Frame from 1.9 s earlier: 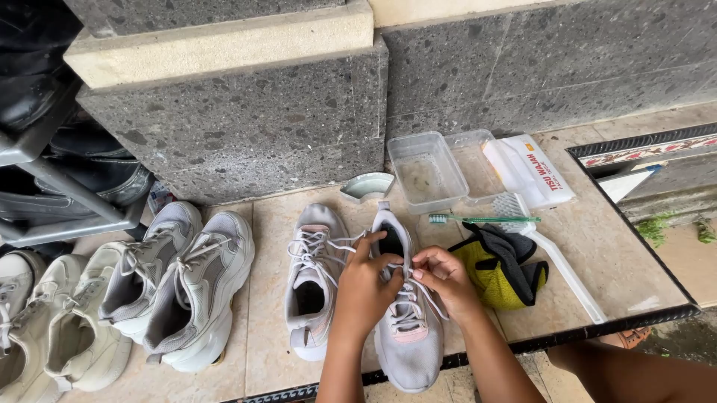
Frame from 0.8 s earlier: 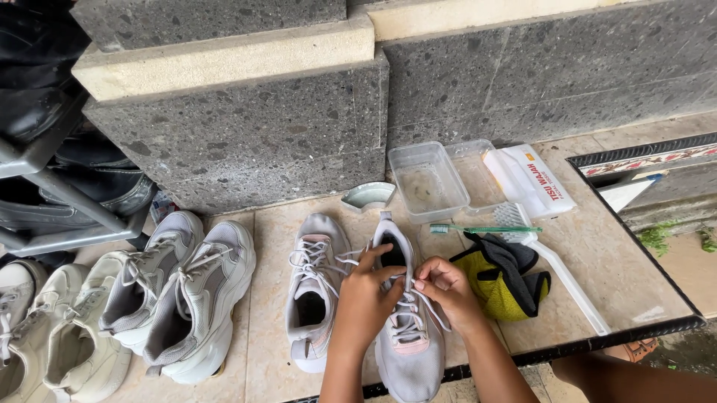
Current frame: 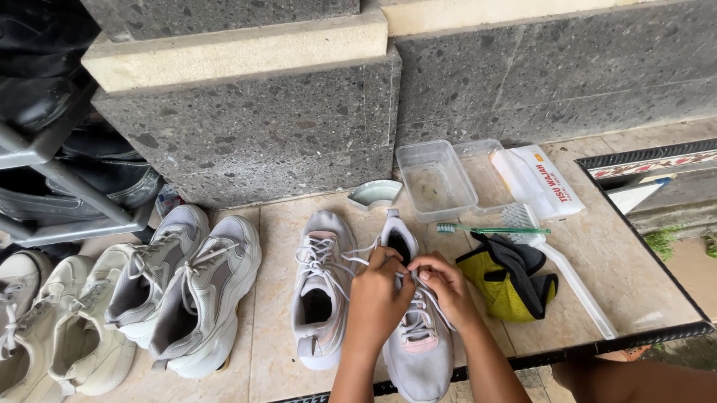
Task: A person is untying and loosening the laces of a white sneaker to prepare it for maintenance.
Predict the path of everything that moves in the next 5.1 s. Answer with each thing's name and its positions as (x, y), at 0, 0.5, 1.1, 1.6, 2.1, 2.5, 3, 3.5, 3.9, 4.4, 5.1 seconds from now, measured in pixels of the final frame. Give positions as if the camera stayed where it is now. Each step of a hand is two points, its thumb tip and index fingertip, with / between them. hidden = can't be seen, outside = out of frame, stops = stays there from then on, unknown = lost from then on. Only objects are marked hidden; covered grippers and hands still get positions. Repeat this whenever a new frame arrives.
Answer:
left hand: (405, 280)/(402, 270) (400, 271)/(396, 266) (412, 278)/(411, 267) (415, 276)/(414, 270) (411, 277)/(407, 275) (382, 260)/(387, 257) (383, 259)/(381, 243) (359, 261)/(373, 245) (399, 288)/(395, 287) (389, 265)/(397, 252) (401, 284)/(373, 269)

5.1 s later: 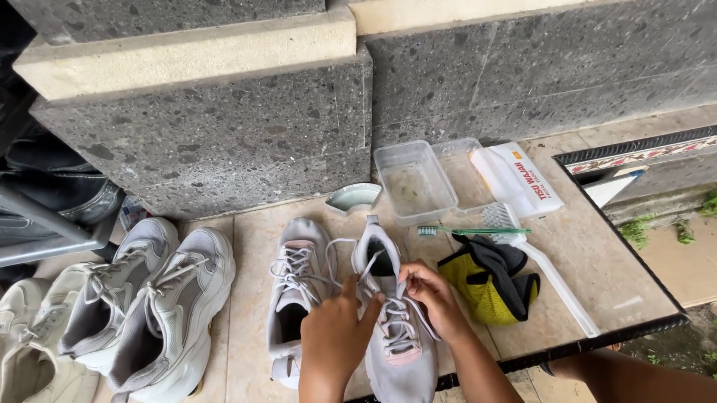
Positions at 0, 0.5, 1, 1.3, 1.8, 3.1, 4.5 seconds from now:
left hand: (382, 295)/(353, 280) (359, 294)/(357, 253) (363, 304)/(377, 263) (365, 279)/(371, 272) (325, 277)/(332, 266) (363, 289)/(379, 286) (331, 278)/(354, 270)
right hand: (413, 288)/(401, 286) (414, 288)/(402, 285) (414, 288)/(403, 286) (413, 288)/(403, 284) (414, 288)/(402, 284) (382, 321)/(386, 300) (496, 261)/(502, 254)

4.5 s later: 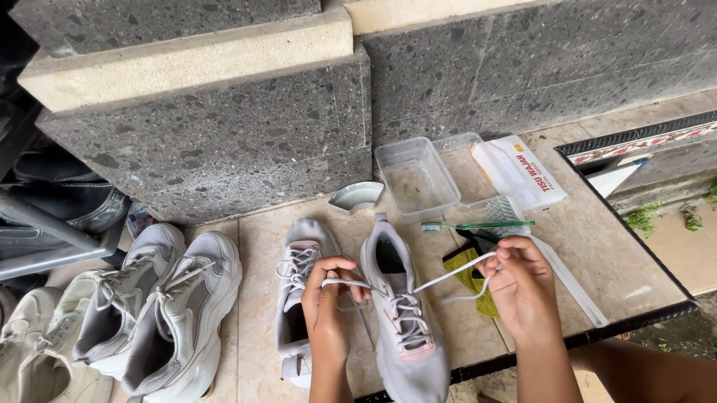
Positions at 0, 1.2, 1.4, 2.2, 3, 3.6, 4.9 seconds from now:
white shoelace: (403, 297) (395, 309) stops
left hand: (333, 278)/(356, 269) (382, 286)/(376, 267) (390, 288)/(382, 281) (381, 288)/(384, 284) (380, 288)/(383, 284) (379, 288)/(384, 281) (376, 286)/(374, 264)
right hand: (497, 255)/(503, 248) (400, 305)/(395, 304) (402, 302)/(409, 305) (407, 291)/(412, 289) (406, 295)/(388, 274) (397, 306)/(394, 300) (395, 303)/(394, 300)

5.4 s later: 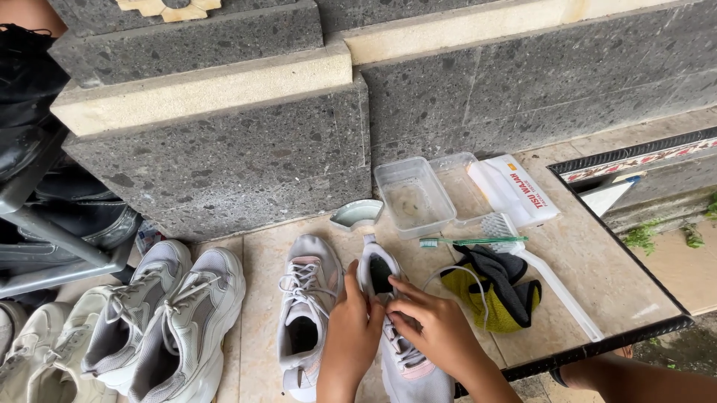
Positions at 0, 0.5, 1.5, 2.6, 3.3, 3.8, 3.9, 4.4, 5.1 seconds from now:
left hand: (374, 301)/(357, 262) (375, 299)/(344, 255) (374, 302)/(354, 258) (376, 301)/(359, 259) (382, 307)/(364, 266) (385, 302)/(364, 266) (384, 303)/(363, 266) (386, 302)/(367, 268) (383, 303)/(371, 270)
right hand: (391, 316)/(394, 316) (392, 316)/(393, 314) (401, 309)/(405, 304) (391, 318)/(392, 316) (393, 321)/(392, 306) (407, 305)/(413, 307) (404, 307)/(410, 306) (397, 312)/(398, 309) (397, 311)/(399, 308)

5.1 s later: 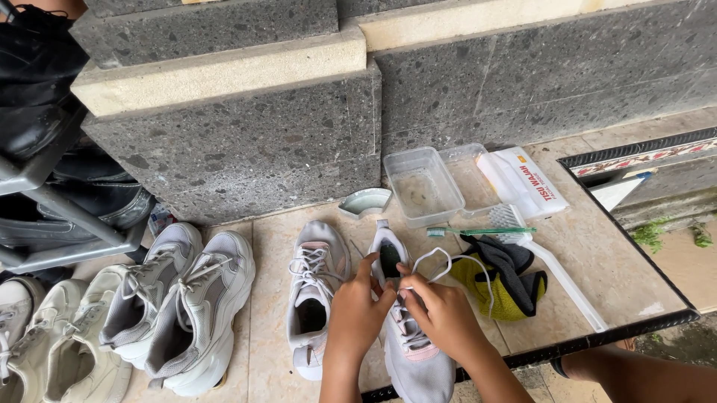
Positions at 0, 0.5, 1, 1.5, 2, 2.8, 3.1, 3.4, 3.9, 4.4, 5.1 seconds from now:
left hand: (390, 287)/(379, 255) (388, 287)/(379, 256) (386, 276)/(384, 263) (342, 271)/(345, 266) (360, 274)/(353, 252) (387, 286)/(389, 269) (388, 284)/(385, 263) (389, 282)/(383, 264) (383, 282)/(384, 268) (377, 329)/(371, 282) (371, 314)/(393, 287)
right hand: (404, 295)/(406, 293) (400, 301)/(397, 284) (409, 292)/(414, 292) (406, 295)/(415, 298) (402, 300)/(403, 298) (413, 290)/(415, 288) (406, 299)/(398, 288) (403, 297)/(394, 297) (404, 304)/(399, 300) (403, 311)/(397, 306) (404, 295)/(399, 292)

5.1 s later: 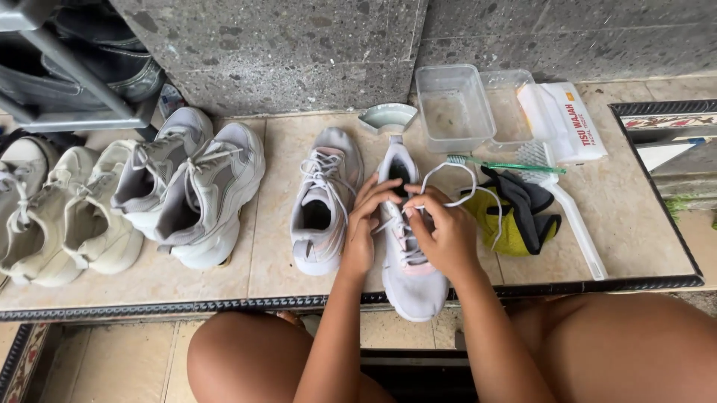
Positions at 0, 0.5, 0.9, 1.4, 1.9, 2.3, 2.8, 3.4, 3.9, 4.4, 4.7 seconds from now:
left hand: (374, 223)/(402, 201) (379, 218)/(403, 198) (402, 228)/(403, 201) (389, 222)/(403, 193) (386, 223)/(400, 200) (383, 212)/(404, 185) (377, 207)/(407, 188) (392, 209)/(397, 177) (372, 209)/(399, 195) (370, 205)/(396, 197) (369, 205)/(395, 199)
right hand: (411, 211)/(407, 206) (416, 203)/(409, 204) (435, 212)/(406, 204) (407, 203)/(403, 204) (412, 204)/(410, 201) (409, 210)/(408, 204) (424, 202)/(418, 202) (411, 213)/(402, 201) (418, 198)/(411, 199) (404, 204)/(405, 207) (404, 215)/(396, 202)

